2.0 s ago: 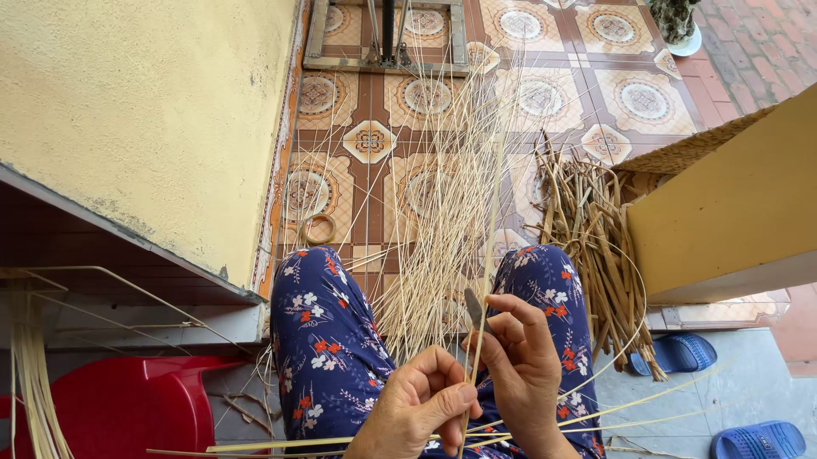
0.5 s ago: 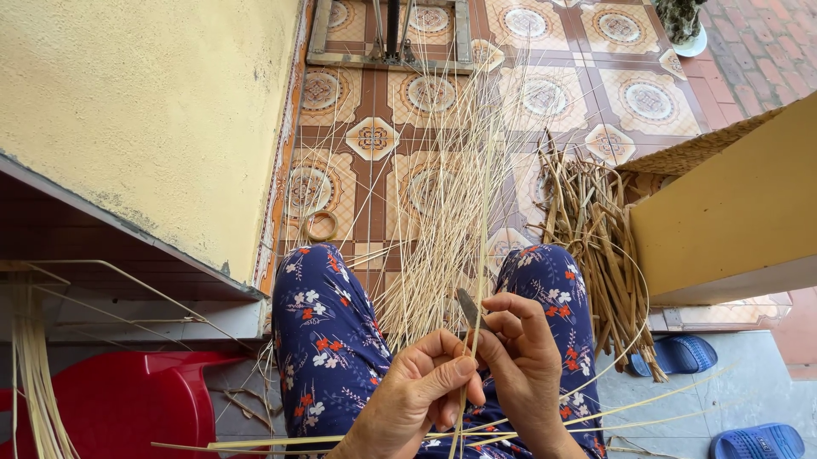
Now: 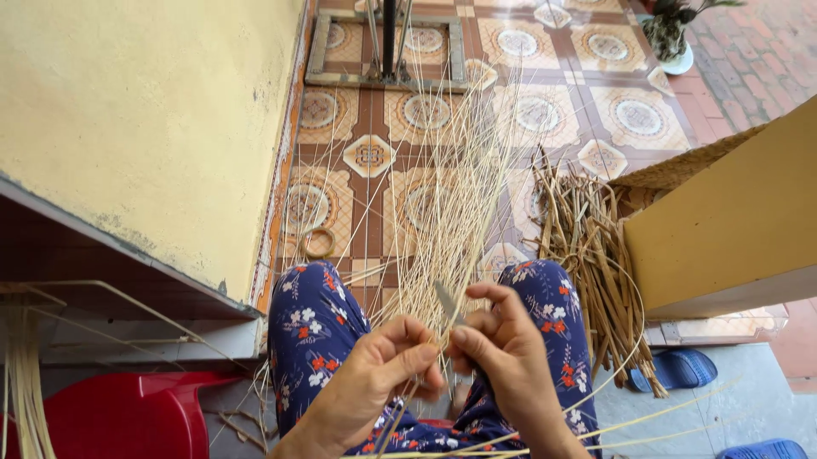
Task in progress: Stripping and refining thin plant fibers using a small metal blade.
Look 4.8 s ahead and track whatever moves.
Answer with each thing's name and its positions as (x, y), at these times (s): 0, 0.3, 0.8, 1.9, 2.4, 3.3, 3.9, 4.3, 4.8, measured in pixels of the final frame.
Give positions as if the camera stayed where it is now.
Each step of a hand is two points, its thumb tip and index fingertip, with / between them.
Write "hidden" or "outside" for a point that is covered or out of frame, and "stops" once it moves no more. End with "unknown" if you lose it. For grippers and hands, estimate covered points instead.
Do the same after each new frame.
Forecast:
small knife with black handle: (457, 319) (443, 334) (486, 319) (482, 342) (461, 328) (482, 346) (452, 348) (456, 349) (482, 350)
long pale fiber strip: (453, 319) (444, 328) (483, 316) (472, 319) (456, 318) (468, 326) (445, 341) (448, 337) (465, 331)
left hand: (428, 347)/(431, 350) (415, 362)/(421, 369) (427, 396)/(431, 402) (419, 365)/(428, 378) (383, 385)/(397, 371) (373, 417)/(381, 427) (429, 350)/(438, 354) (422, 367)/(431, 374) (392, 406)/(400, 413)
right hand: (459, 331)/(468, 295) (443, 348)/(441, 308) (484, 325)/(486, 295) (473, 331)/(472, 297) (457, 330)/(457, 302) (473, 332)/(474, 301) (450, 347)/(448, 323) (453, 343)/(454, 336) (472, 335)/(470, 315)

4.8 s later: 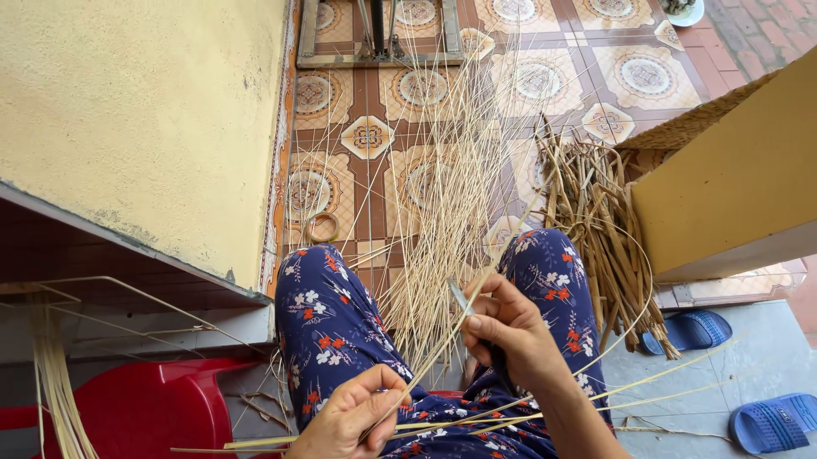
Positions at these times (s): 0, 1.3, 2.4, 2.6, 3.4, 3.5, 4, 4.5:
small knife with black handle: (481, 331) (502, 314) (482, 315) (474, 314) (478, 312) (473, 315) (509, 307) (496, 312)
long pale fiber strip: (465, 314) (484, 293) (472, 303) (467, 314) (470, 313) (468, 316) (493, 293) (483, 300)
left hand: (395, 393)/(404, 398) (405, 392)/(415, 391) (431, 344)/(440, 330) (453, 321)/(459, 328) (454, 325)/(463, 331) (456, 320)/(462, 329) (418, 369)/(420, 380) (455, 327)/(463, 342)
right hand: (471, 318)/(468, 297) (491, 296)/(486, 284) (476, 309)/(470, 292) (474, 319)/(467, 298) (478, 318)/(471, 297) (475, 322)/(467, 299) (500, 296)/(495, 281) (489, 306)/(484, 293)

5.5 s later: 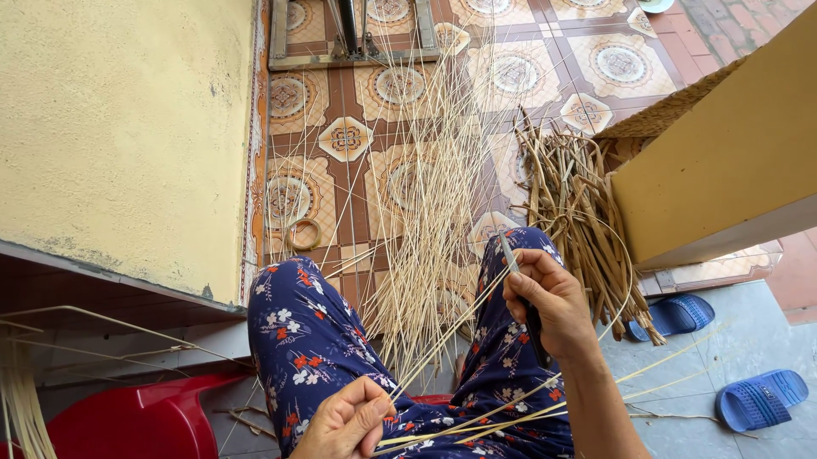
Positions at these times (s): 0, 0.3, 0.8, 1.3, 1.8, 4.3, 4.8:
small knife with black handle: (526, 300) (542, 290) (408, 383) (576, 187) (404, 344) hidden (491, 362)
long pale fiber strip: (472, 309) (395, 379) (401, 218) (562, 164) (395, 268) hidden hidden
long pale fiber strip: (605, 331) (605, 331) (605, 331) (605, 331) (605, 331) (501, 349) (346, 272)
left hand: (381, 402)/(388, 414) (367, 404)/(372, 416) (404, 169)/(417, 172) (359, 359)/(381, 361) (437, 131)/(459, 130) (440, 382)/(444, 385) (352, 236)/(366, 229)
right hand: (515, 274)/(511, 260) (537, 262)/(535, 250) (378, 370)/(368, 367) (573, 143)/(563, 146) (375, 320)/(365, 318) unknown

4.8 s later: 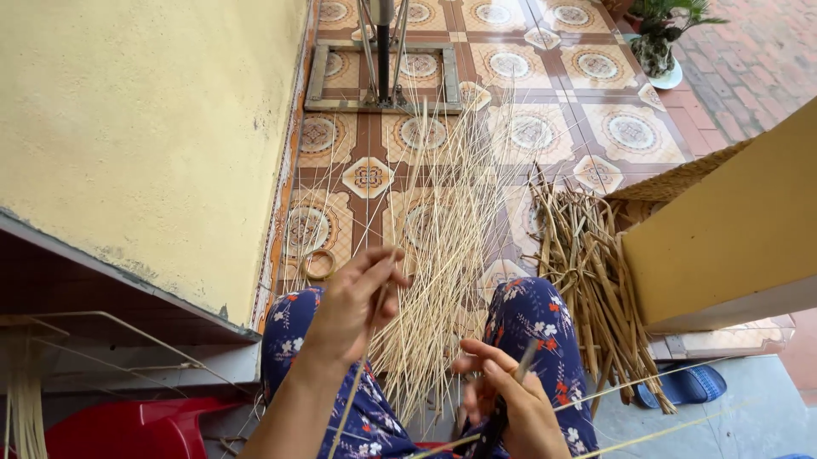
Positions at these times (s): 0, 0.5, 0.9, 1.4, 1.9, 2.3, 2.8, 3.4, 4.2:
small knife with black handle: (508, 395) (486, 356) (491, 352) (508, 366) (471, 403) (474, 415) (479, 406) (478, 405) (480, 398)
long pale fiber strip: (383, 293) (447, 345) (419, 403) (431, 318) (442, 290) (439, 278) (456, 309) stops
left hand: (388, 260)/(401, 255) (441, 327)/(445, 321) (412, 392)/(426, 396) (425, 317)/(437, 315) (439, 286)/(450, 281) (439, 278)/(447, 266) (463, 314)/(472, 295) stops
right hand: (487, 364)/(469, 346) (462, 320)/(453, 327) (477, 312)/(464, 312) (503, 326)/(478, 318) (465, 396)/(463, 344) (483, 404)/(472, 353) (484, 402)/(478, 354) (485, 405)/(475, 355) (482, 403)/(478, 360)

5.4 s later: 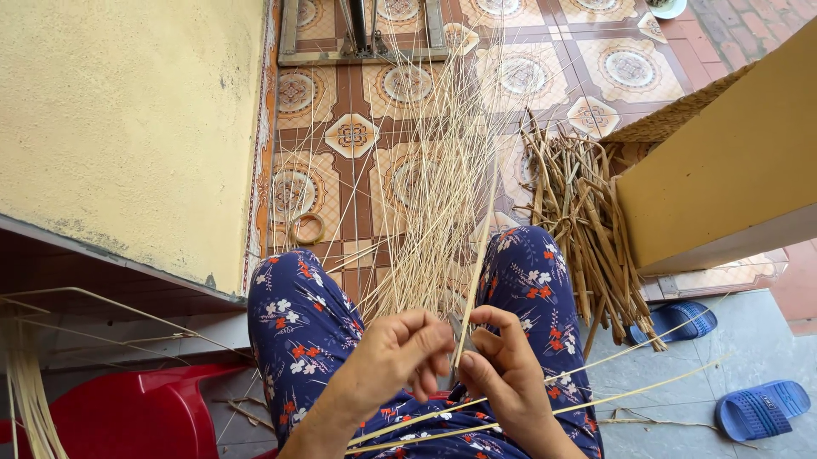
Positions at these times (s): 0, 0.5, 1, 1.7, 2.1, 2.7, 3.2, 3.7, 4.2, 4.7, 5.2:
small knife with black handle: (462, 347) (467, 336) (471, 327) (495, 301) (477, 311) (449, 337) (482, 326) (466, 331) (469, 330) (485, 343) (447, 342)
long pale fiber strip: (468, 312) (466, 326) (461, 325) (485, 303) (467, 309) (444, 328) (464, 302) (454, 311) (453, 305) (464, 305) (439, 327)
left hand: (440, 323)/(448, 341) (438, 381)/(433, 397) (414, 396)/(423, 399) (382, 419)/(383, 429) (370, 409)/(384, 399) (420, 350)/(424, 359) (345, 376)/(351, 383) (432, 337)/(439, 326) (367, 379)/(375, 362) (295, 449)/(317, 405) (281, 443)/(299, 381)
right hand: (467, 356)/(474, 318) (466, 347)/(461, 312) (465, 332)/(461, 305) (491, 307)/(486, 286) (472, 316)/(468, 295) (446, 338)/(442, 316) (474, 312)/(471, 288) (458, 327)/(456, 300) (457, 322)/(451, 301) (474, 330)/(471, 299) (447, 343)/(442, 318)

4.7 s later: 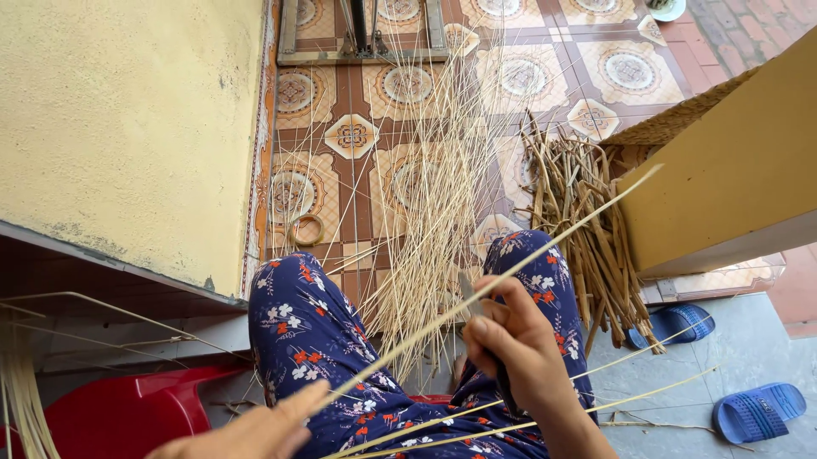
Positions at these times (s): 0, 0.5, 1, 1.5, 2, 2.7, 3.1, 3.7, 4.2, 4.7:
small knife with black handle: (490, 339) (451, 337) (440, 353) (448, 339) (462, 327) (443, 344) (467, 327) (459, 333) (460, 347) (457, 350)
long pale fiber strip: (468, 301) (443, 322) (435, 337) (442, 331) (452, 321) (438, 335) (456, 319) (451, 331) (456, 340) (458, 345)
left hand: (297, 442)/(320, 399) (284, 437)/(301, 375) (418, 358)/(422, 375) (397, 396)/(406, 416) (385, 396)/(398, 404) (418, 346)/(425, 355) (397, 380)/(406, 387) (431, 338)/(442, 342) (439, 346)/(451, 353) (440, 360)/(447, 364)
right hand: (479, 326)/(477, 295) (452, 338)/(447, 313) (440, 357)/(433, 329) (446, 339)/(439, 317) (455, 329)/(450, 308) (444, 345)/(438, 323) (459, 330)/(453, 311) (454, 340)/(449, 316) (461, 354)/(453, 323) (459, 362)/(452, 333)

